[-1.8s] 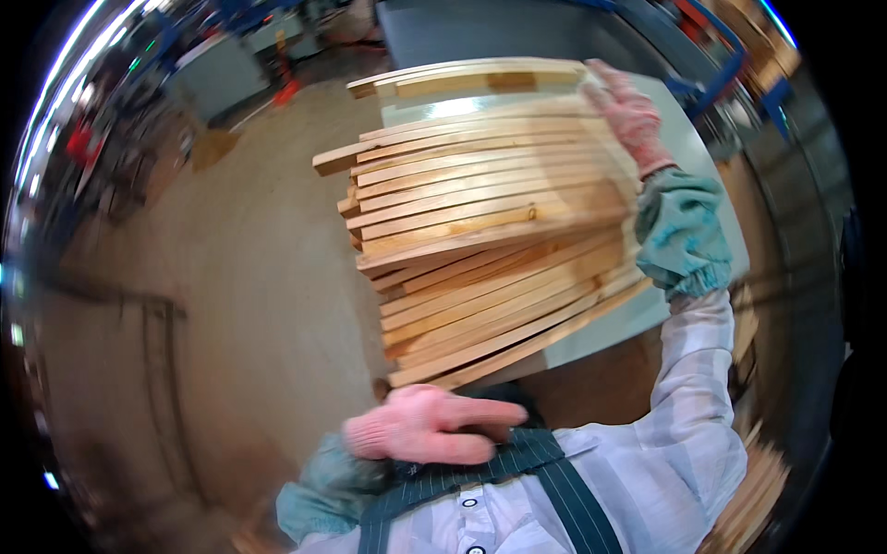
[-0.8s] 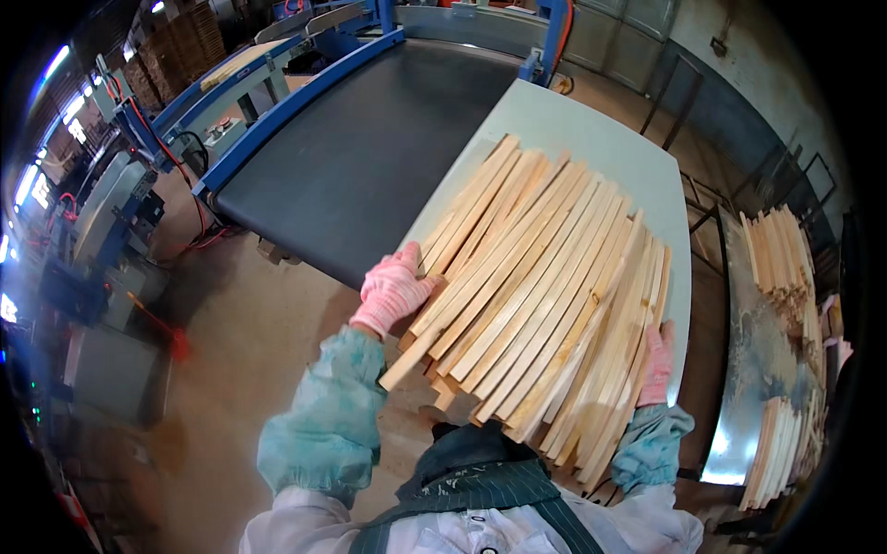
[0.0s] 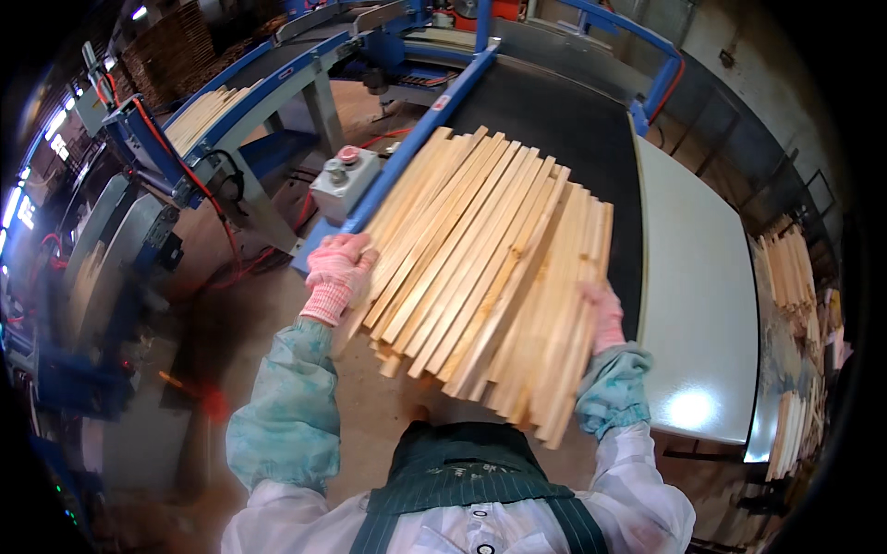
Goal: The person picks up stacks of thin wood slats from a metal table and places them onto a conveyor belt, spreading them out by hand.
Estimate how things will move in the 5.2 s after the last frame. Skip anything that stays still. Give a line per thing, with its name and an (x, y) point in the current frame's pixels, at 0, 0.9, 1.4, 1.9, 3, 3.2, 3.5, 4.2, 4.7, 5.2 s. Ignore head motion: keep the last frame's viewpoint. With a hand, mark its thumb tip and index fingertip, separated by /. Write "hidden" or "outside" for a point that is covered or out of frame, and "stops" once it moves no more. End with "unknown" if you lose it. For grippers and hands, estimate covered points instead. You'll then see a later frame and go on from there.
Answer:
large bundle of wood slats: (485, 270) (460, 286) (457, 299) (558, 309) (538, 316) (541, 317) (577, 320) (516, 306) (626, 165) (626, 165)
small bunch of wood slats: hidden hidden hidden hidden (631, 340) (628, 334) (654, 341) (644, 347) (659, 349) (655, 342)
left hand: (378, 260)/(363, 239) (428, 273)/(429, 233) (449, 343)/(424, 278) (585, 403)/(568, 338) (580, 400)/(597, 360) (579, 435)/(597, 411) (618, 430)/(632, 405) (586, 288)/(578, 264) (368, 180)/(350, 164) (330, 190)/(308, 166)
right hand: (587, 285)/(586, 272) (534, 280)/(516, 280) (555, 330)/(533, 325) (645, 386)/(650, 351) (621, 345)/(649, 320) (620, 337)/(648, 310) (644, 344)/(669, 323) (635, 346)/(661, 325) (649, 358)/(673, 338) (647, 358)/(671, 339)

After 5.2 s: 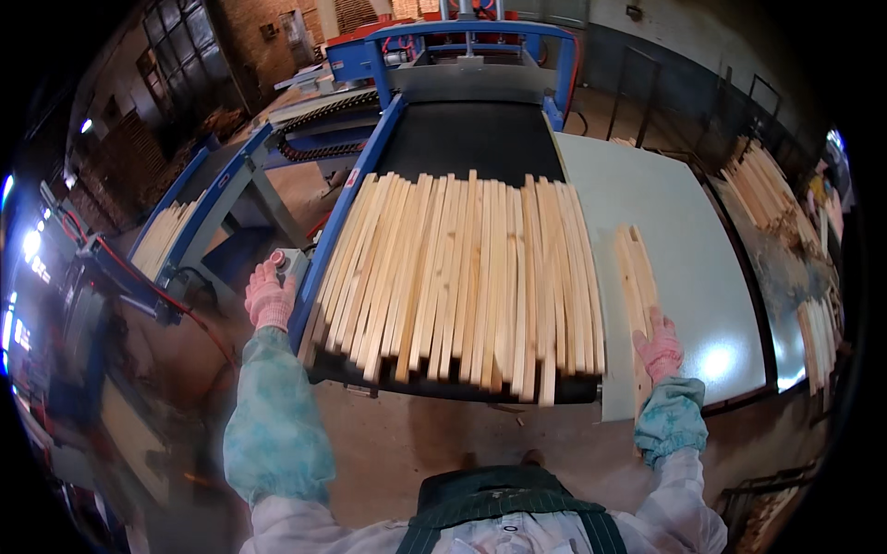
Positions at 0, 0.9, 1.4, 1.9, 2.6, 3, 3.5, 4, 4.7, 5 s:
small bunch of wood slats: (642, 319) (616, 325) (590, 304) (604, 307) hidden hidden hidden hidden (453, 300) (453, 300)
left hand: (291, 278)/(267, 261) (556, 411)/(556, 383) (555, 461)/(549, 436) (483, 547)/(462, 534) outside/(509, 545) outside outside outside outside (546, 546)/(542, 524)
right hand: (638, 337)/(657, 309) (602, 342)/(630, 303) (584, 316)/(606, 282) (559, 330)/(570, 312) (527, 498)/(519, 483) (527, 540)/(525, 533) outside (549, 549)/(549, 543) (611, 532)/(608, 529) (614, 541)/(616, 534)

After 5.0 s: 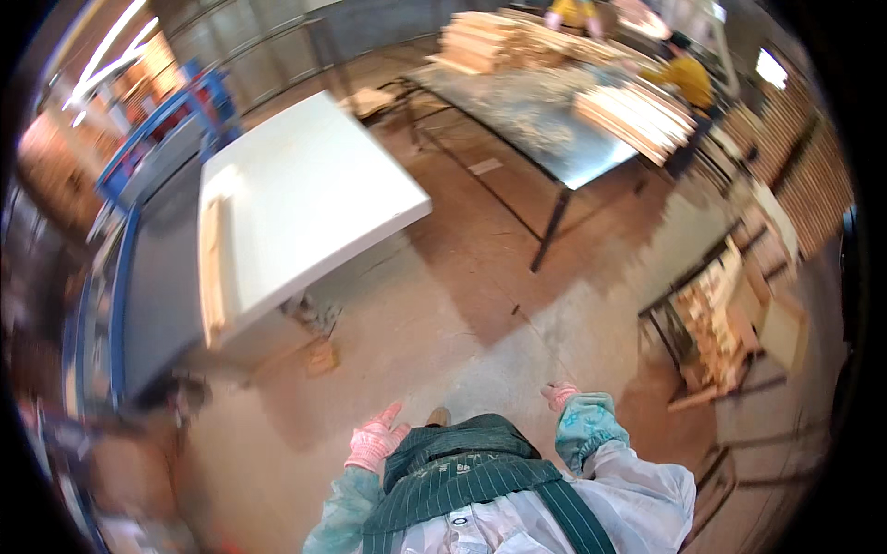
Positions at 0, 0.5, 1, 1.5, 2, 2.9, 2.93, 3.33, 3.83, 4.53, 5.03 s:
left hand: (409, 428)/(396, 407) (448, 360)/(446, 341) (520, 269)/(514, 256) (490, 181)/(485, 177) (414, 143)/(405, 144) (400, 102)/(398, 106) (395, 102)/(393, 106) (348, 84)/(346, 88) (345, 59)/(343, 64) (343, 81)/(342, 87) (330, 111)/(327, 120)
right hand: (543, 398)/(544, 390) (538, 425)/(539, 426) (591, 324)/(592, 329) (548, 234)/(548, 240) (496, 150)/(496, 155) (456, 104)/(458, 109) (448, 100)/(451, 105) (400, 81)/(404, 85) (379, 64)/(381, 66) (377, 59)/(381, 63) (366, 86)/(371, 87)

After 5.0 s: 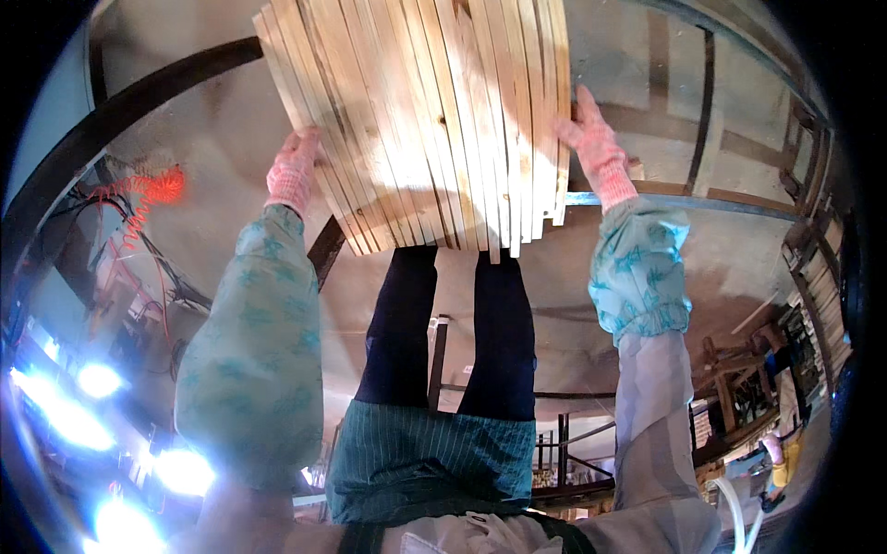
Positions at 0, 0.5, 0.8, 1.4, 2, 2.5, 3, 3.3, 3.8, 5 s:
wide bundle of wood slats: (430, 111) (470, 130) (463, 118) (465, 91) (458, 89) (512, 130) (611, 265) (673, 339) (687, 465) (559, 493)
left hand: (310, 131)/(300, 138) (355, 128)/(347, 122) (349, 126)/(341, 106) (372, 138)/(355, 107) (315, 145)/(345, 152) (259, 159)/(279, 160) (388, 221)/(405, 213) (558, 268)/(562, 255) (701, 394)/(702, 383) (590, 494)/(581, 503)
right hand: (550, 123)/(578, 96) (590, 131)/(593, 116) (590, 138)/(594, 118) (594, 140)/(592, 114) (607, 154)/(580, 154) (585, 307)/(613, 248) (631, 399)/(662, 356) (639, 430)/(667, 410) (638, 509)/(647, 504) (512, 476)/(510, 467)

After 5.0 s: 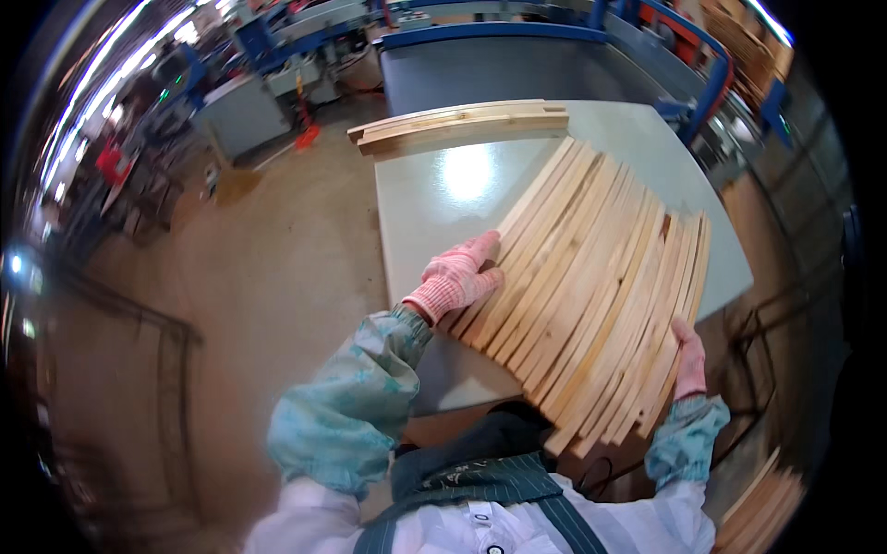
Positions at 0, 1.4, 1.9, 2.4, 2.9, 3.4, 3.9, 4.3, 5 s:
small bunch of wood slats: (460, 123) (492, 106) hidden hidden hidden hidden hidden hidden hidden
wide bundle of wood slats: (582, 291) (503, 153) (472, 175) hidden hidden hidden hidden hidden hidden
left hand: (492, 274)/(482, 235) (460, 139)/(459, 134) (403, 184)/(416, 164) (437, 412)/(449, 427) (418, 511)/(423, 523) outside outside outside outside
right hand: (667, 324)/(650, 320) (598, 295)/(603, 294) (496, 212)/(510, 231) (375, 487)/(378, 496) (365, 492)/(365, 491) (304, 498)/(301, 499) outside outside outside

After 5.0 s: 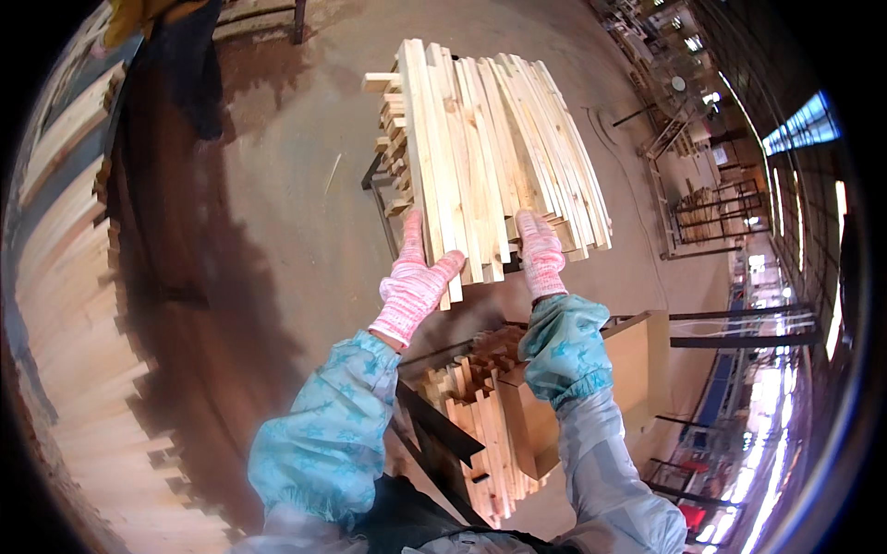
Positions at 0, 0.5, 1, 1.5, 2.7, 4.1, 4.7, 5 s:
narrow bundle of pale wood slats: (460, 166) (444, 213) outside hidden outside outside stops
left hand: (459, 254)/(416, 211) (423, 283)/(375, 224) (435, 460)/(321, 418) outside outside outside outside outside
right hand: (513, 214)/(530, 210) (468, 233)/(473, 223) (480, 382)/(462, 340) outside outside outside outside outside

